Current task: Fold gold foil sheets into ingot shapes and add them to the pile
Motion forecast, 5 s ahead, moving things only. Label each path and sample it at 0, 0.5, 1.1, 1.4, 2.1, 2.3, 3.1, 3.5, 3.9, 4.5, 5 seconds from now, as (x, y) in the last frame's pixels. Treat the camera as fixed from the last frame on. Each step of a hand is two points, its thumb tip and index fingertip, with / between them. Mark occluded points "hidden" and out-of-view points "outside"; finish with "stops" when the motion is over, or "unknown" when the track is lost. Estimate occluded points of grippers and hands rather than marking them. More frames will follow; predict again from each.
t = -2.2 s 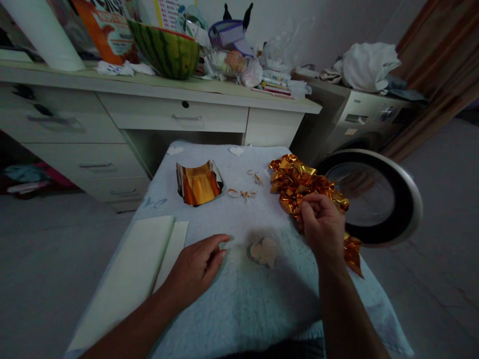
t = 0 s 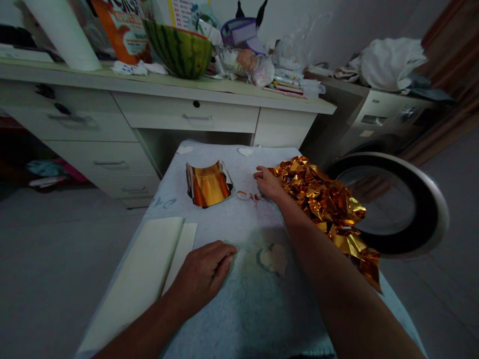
gold foil sheet: (210, 184) (210, 184) (210, 184) (210, 184) (212, 191) (211, 190) (215, 197) (225, 220) (239, 239) (236, 258) (240, 248)
left hand: (230, 258)/(237, 257) (230, 257)/(238, 257) (221, 246)/(226, 243) (205, 230)/(207, 230) (207, 231)/(210, 231) (209, 232)/(211, 231) (210, 232)/(203, 226) (204, 227)/(191, 217) (208, 243)/(214, 231) (209, 248)/(214, 252) (209, 252)/(215, 254)
right hand: (260, 181)/(256, 168) (262, 181)/(257, 174) (235, 198)/(236, 203) (229, 200)/(233, 198) (237, 197)/(234, 200) (235, 195)/(233, 201) (237, 207)/(237, 199) (252, 218)/(253, 218) (261, 224)/(261, 222) (229, 220)/(221, 222) (228, 206)/(215, 203)

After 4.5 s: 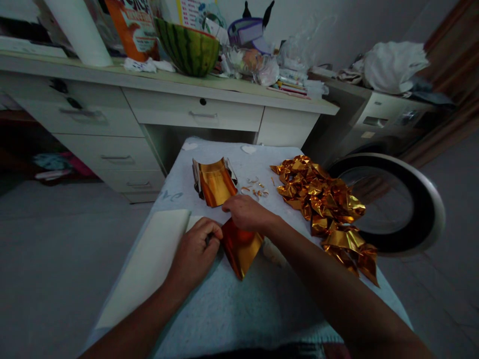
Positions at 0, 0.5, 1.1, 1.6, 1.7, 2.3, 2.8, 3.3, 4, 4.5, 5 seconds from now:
gold foil sheet: (242, 247) (246, 238) (245, 234) (250, 225) (252, 227) (242, 244) (241, 251) (241, 247) (242, 244) (245, 241) (246, 241)
left hand: (215, 239)/(220, 242) (215, 242)/(221, 244) (222, 236)/(223, 220) (225, 236)/(223, 220) (226, 237)/(227, 227) (228, 235)/(230, 216) (231, 237)/(227, 217) (228, 236)/(232, 223) (232, 236)/(230, 240) (230, 231)/(226, 239) (230, 231)/(225, 240)
right hand: (234, 214)/(225, 216) (233, 201)/(220, 197) (258, 217)/(259, 218) (269, 204)/(270, 212) (270, 202)/(271, 212) (270, 252)/(254, 257) (251, 243)/(247, 246) (253, 236)/(253, 238) (253, 235)/(254, 234) (256, 235)/(259, 217) (258, 228)/(261, 231)

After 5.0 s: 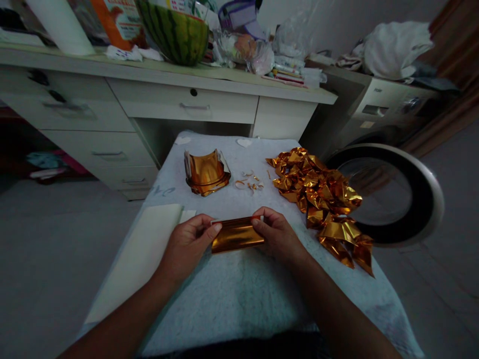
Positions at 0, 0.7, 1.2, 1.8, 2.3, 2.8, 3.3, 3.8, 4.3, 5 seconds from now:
gold foil sheet: (237, 234) (236, 236) (235, 236) (236, 238) (236, 239) (231, 238) (232, 238) (231, 239) stops
left hand: (222, 225)/(217, 234) (221, 224)/(219, 232) (220, 225)/(220, 234) (217, 231)/(219, 226) (223, 238)/(229, 240) (231, 272)/(239, 243) (233, 281)/(238, 253) (228, 284)/(235, 256) (215, 290)/(218, 264) (220, 274)/(220, 267)
right hand: (251, 220)/(254, 224) (249, 222)/(254, 226) (248, 225)/(251, 227) (251, 229)/(251, 219) (250, 230)/(244, 237) (240, 234)/(243, 233) (241, 238)/(243, 233) (239, 237)/(236, 237) (226, 251)/(235, 235) (241, 250)/(244, 228)

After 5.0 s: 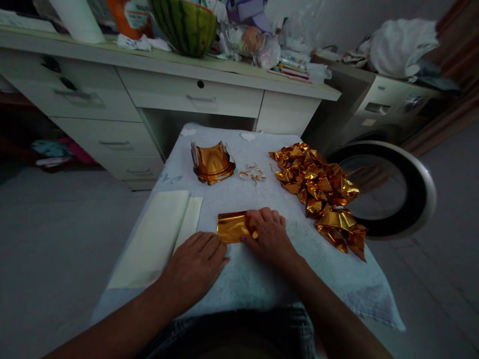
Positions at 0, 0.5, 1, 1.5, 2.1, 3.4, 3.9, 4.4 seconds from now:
gold foil sheet: (236, 227) (242, 227) (247, 226) (250, 228) (249, 229) (248, 231) (246, 229) (247, 217)
left hand: (225, 254)/(225, 249) (226, 250)/(231, 243) (243, 230)/(245, 228) (247, 221)/(251, 221) (245, 220)/(251, 215) (245, 213)/(249, 217) (245, 214)/(247, 218) (243, 211)/(239, 207)
right hand: (244, 235)/(247, 215) (259, 235)/(262, 210) (270, 219)/(263, 213) (260, 216)/(258, 212) (258, 218)/(254, 211) (252, 213)/(253, 216) (251, 213)/(253, 216) (262, 203)/(263, 208)

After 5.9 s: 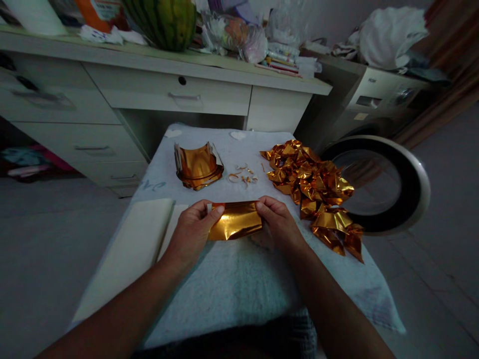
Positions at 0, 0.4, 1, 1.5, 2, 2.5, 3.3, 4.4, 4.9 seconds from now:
gold foil sheet: (236, 220) (232, 216) (228, 215) (231, 213) (237, 219) stops
left hand: (225, 208)/(220, 214) (221, 204)/(219, 211) (217, 203)/(214, 204) (215, 205)/(214, 208) (220, 208)/(218, 213) (222, 209)/(217, 201) (202, 211)/(202, 193) (248, 273)/(251, 237) (248, 273)/(250, 235)
right hand: (256, 203)/(257, 214) (250, 211)/(249, 213) (242, 218)/(251, 220) (248, 209)/(248, 214) (255, 203)/(256, 212) (252, 204)/(254, 214) (249, 209)/(250, 216) (257, 207)/(258, 212) (253, 230)/(245, 231)

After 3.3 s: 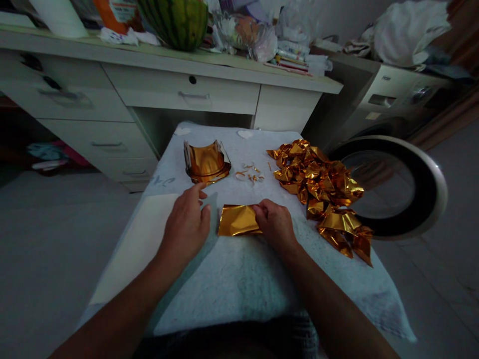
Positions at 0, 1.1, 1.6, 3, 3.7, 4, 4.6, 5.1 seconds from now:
gold foil sheet: (239, 220) (242, 219) (241, 218) (241, 223) (246, 220) (251, 221) (246, 223) (231, 223)
left hand: (210, 207)/(210, 190) (253, 270)/(256, 234) (253, 270)/(256, 233) (227, 261)/(234, 241) (241, 234)/(248, 223) (240, 229)/(250, 219) (242, 231)/(251, 217) (219, 210)/(218, 204)
right hand: (255, 207)/(256, 214) (262, 206)/(263, 211) (259, 228)/(250, 228) (249, 270)/(247, 238) (257, 259)/(256, 238) (253, 258)/(256, 236) (256, 204)/(248, 194) (236, 209)/(233, 207)

